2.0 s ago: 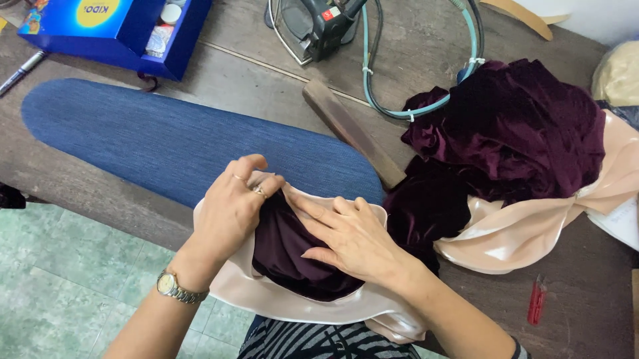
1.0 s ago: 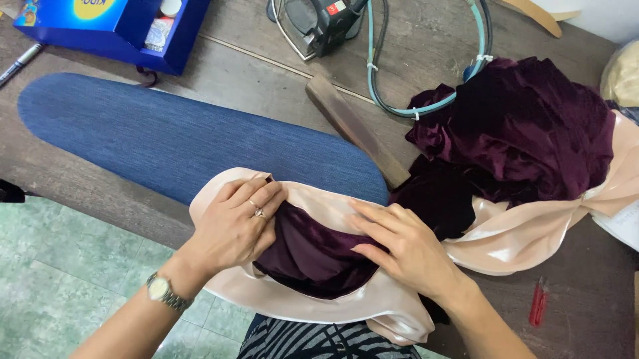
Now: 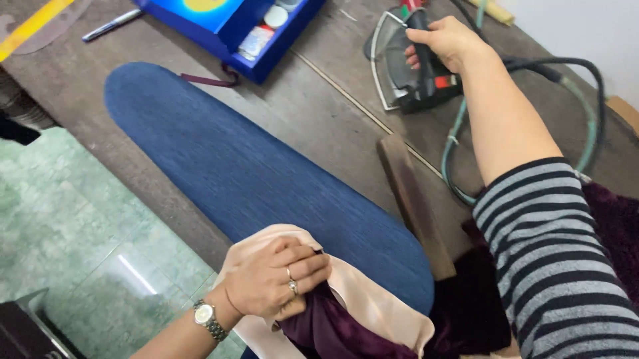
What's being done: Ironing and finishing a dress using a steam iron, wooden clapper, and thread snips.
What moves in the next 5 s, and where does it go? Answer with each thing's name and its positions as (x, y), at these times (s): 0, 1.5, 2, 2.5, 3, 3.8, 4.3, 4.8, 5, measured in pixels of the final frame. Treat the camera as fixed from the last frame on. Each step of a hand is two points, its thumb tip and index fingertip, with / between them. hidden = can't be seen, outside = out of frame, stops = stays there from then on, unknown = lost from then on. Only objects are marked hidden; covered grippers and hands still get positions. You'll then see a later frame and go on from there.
burgundy velvet dress with peach satin trim: (344, 329) (356, 351) (349, 347) (350, 348) (342, 349) (302, 289) (327, 332) (346, 341) (344, 345)
steam iron: (414, 65) (448, 306) (430, 278) (427, 281) (509, 322) (409, 50) (412, 61) stops
wooden clapper: (414, 204) (414, 204) (414, 204) (414, 204) (414, 204) (414, 204) (401, 176) (434, 240) (384, 285)
left hand: (311, 298)/(331, 272) (305, 276)/(324, 263) (309, 277)/(322, 262) (303, 272)/(306, 259) (299, 271)/(305, 259) (293, 271)/(299, 260) (293, 270)/(302, 257) stops
right hand: (405, 34)/(414, 40) (440, 314)/(466, 288) (412, 286)/(445, 264) (415, 299)/(462, 284) (512, 333)/(533, 316) (406, 21)/(414, 27) (394, 211)/(409, 163) (436, 282)/(448, 235) (408, 320)/(396, 281)

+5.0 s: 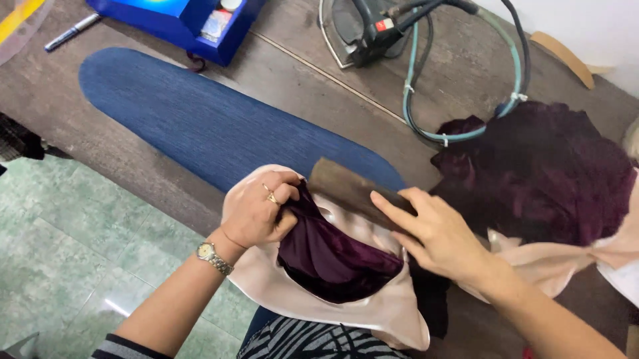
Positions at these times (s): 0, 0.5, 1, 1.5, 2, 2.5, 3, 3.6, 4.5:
burgundy velvet dress with peach satin trim: (344, 264) (346, 266) (346, 269) (346, 278) (380, 284) (347, 257) (350, 262) (346, 269) (357, 288)
wooden clapper: (367, 196) (438, 168) (382, 148) (394, 158) stops
left hand: (289, 207)/(294, 198) (291, 207)/(294, 198) (304, 204)/(308, 177) (299, 202)/(303, 202) (322, 187)/(325, 181) (304, 155)/(308, 151) (312, 161)/(314, 153) (308, 192)/(301, 192) (282, 247)/(282, 238)
right hand: (396, 231)/(378, 195) (441, 199)/(442, 160) (386, 167)/(382, 140) (404, 294)/(407, 297) (470, 312)/(470, 320) (453, 274)/(455, 265) (384, 287)/(414, 269) (410, 276)/(403, 264) (460, 318)/(457, 297)

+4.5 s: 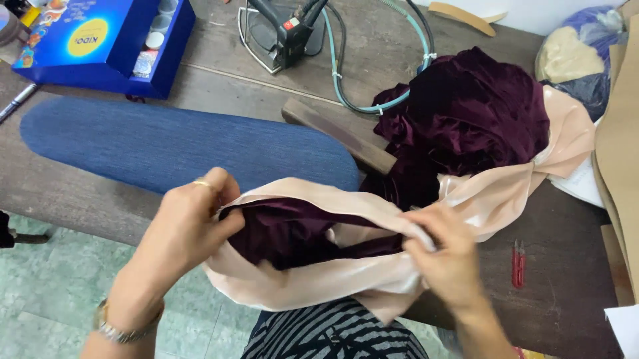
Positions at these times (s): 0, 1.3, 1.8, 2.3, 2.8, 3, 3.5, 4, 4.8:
burgundy velvet dress with peach satin trim: (310, 234) (322, 203) (312, 246) (311, 236) (318, 206) (318, 200) (313, 190) (283, 181) (315, 200)
steam iron: (280, 33) (280, 33) (280, 33) (280, 33) (280, 33) (280, 33) (280, 33) (280, 40) (366, 116)
left hand: (231, 216)/(228, 206) (230, 177)/(236, 167) (239, 220)/(241, 209) (243, 179)/(228, 195) (258, 147)/(243, 145) (263, 147)/(248, 138) (264, 138)/(247, 136) (261, 143)/(243, 145) (265, 145)/(246, 146)
right hand: (412, 237)/(402, 219) (371, 202)/(375, 203) (366, 207)/(357, 216) (345, 231)/(346, 228) (347, 196)/(355, 198) (353, 190)/(354, 173) (331, 109)/(325, 98) (257, 18)/(264, 19) (374, 97)/(389, 107)

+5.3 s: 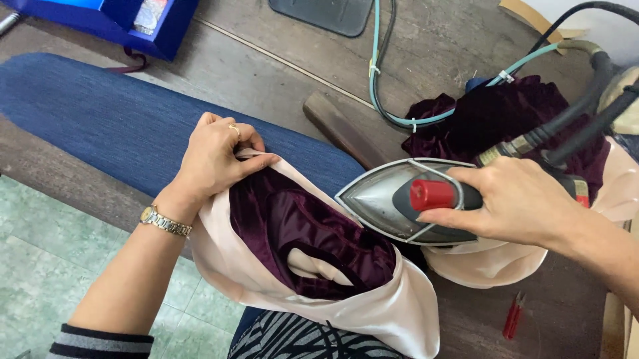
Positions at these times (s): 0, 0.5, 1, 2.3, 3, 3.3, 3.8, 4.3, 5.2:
burgundy velvet dress with peach satin trim: (324, 239) (324, 240) (316, 239) (313, 243) (322, 244) (317, 241) (319, 245) (320, 297) (315, 257)
steam iron: (424, 202) (423, 197) (368, 93) (320, 24) stops
wooden clapper: (344, 135) (344, 135) (344, 135) (353, 128) (391, 159) (348, 139) (342, 141) stops
left hand: (279, 163)/(256, 158) (278, 162)/(255, 158) (277, 159)/(257, 157) (274, 160)/(257, 154) (272, 161)/(256, 156) (272, 160)/(255, 156) (259, 138)/(243, 156) (290, 229)/(264, 230) (222, 193)/(223, 157)
right hand: (425, 219)/(454, 206) (421, 226)/(456, 198) (355, 55)/(391, 73) (376, 172)/(380, 127) (402, 202)/(409, 158) (361, 168)/(360, 134) (343, 207)/(340, 181) (358, 287)/(365, 276) (356, 272)/(359, 270)

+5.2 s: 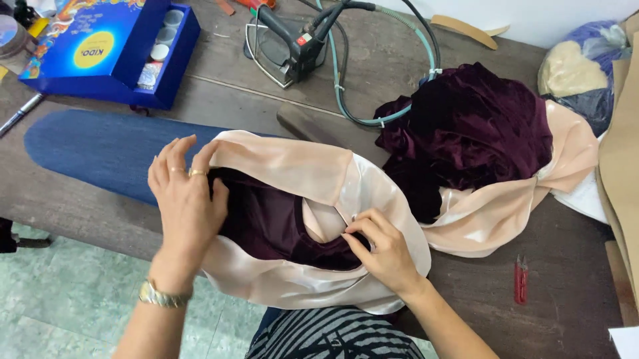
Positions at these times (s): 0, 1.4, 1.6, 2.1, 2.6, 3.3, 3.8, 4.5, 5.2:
burgundy velvet dress with peach satin trim: (305, 224) (311, 206) (310, 205) (307, 207) (298, 208) (297, 209) (297, 213) stops
red thread snips: (520, 279) (516, 271) (522, 271) (370, 189) (345, 191) (333, 184) (329, 195) (339, 184) (329, 191)
left hand: (218, 183)/(215, 147) (319, 197)/(323, 210) (318, 192)/(324, 223) (308, 193)/(316, 212) (314, 202)/(321, 210) (305, 193)/(313, 198) (307, 199)/(313, 203) (308, 200)/(312, 215) (308, 200)/(313, 213)
right hand: (344, 234)/(346, 230) (513, 274)/(521, 270) (522, 278)/(527, 274) (375, 198)/(364, 181) (333, 193)/(328, 188) (322, 188)/(320, 187) (320, 196)/(315, 195) (331, 190)/(329, 189) (324, 191)/(325, 195)

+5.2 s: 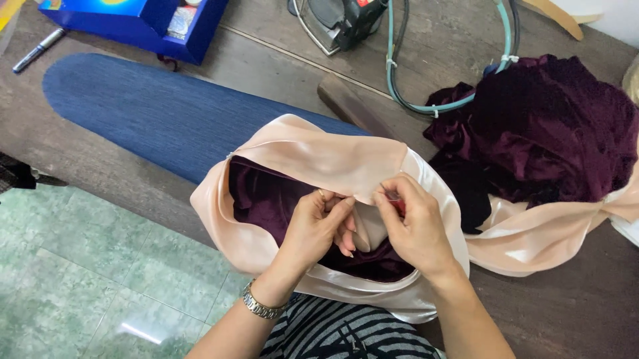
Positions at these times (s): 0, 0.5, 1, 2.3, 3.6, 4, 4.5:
burgundy velvet dress with peach satin trim: (339, 217) (335, 217) (343, 224) (357, 216) (356, 225) stops
red thread snips: (394, 203) (448, 201) (463, 186) (356, 218) (395, 188) (394, 172) (362, 217)
left hand: (355, 200)/(359, 215) (355, 204)/(360, 207) (280, 188)/(272, 175) (299, 198)/(302, 192) (332, 215)/(334, 221) (326, 217)/(327, 210) (324, 211)/(329, 209)
right hand: (376, 194)/(377, 198) (426, 195)/(422, 200) (446, 178)/(443, 189) (367, 225)/(344, 205) (374, 187)/(365, 191) (375, 174)/(377, 149) (352, 219)/(348, 201)

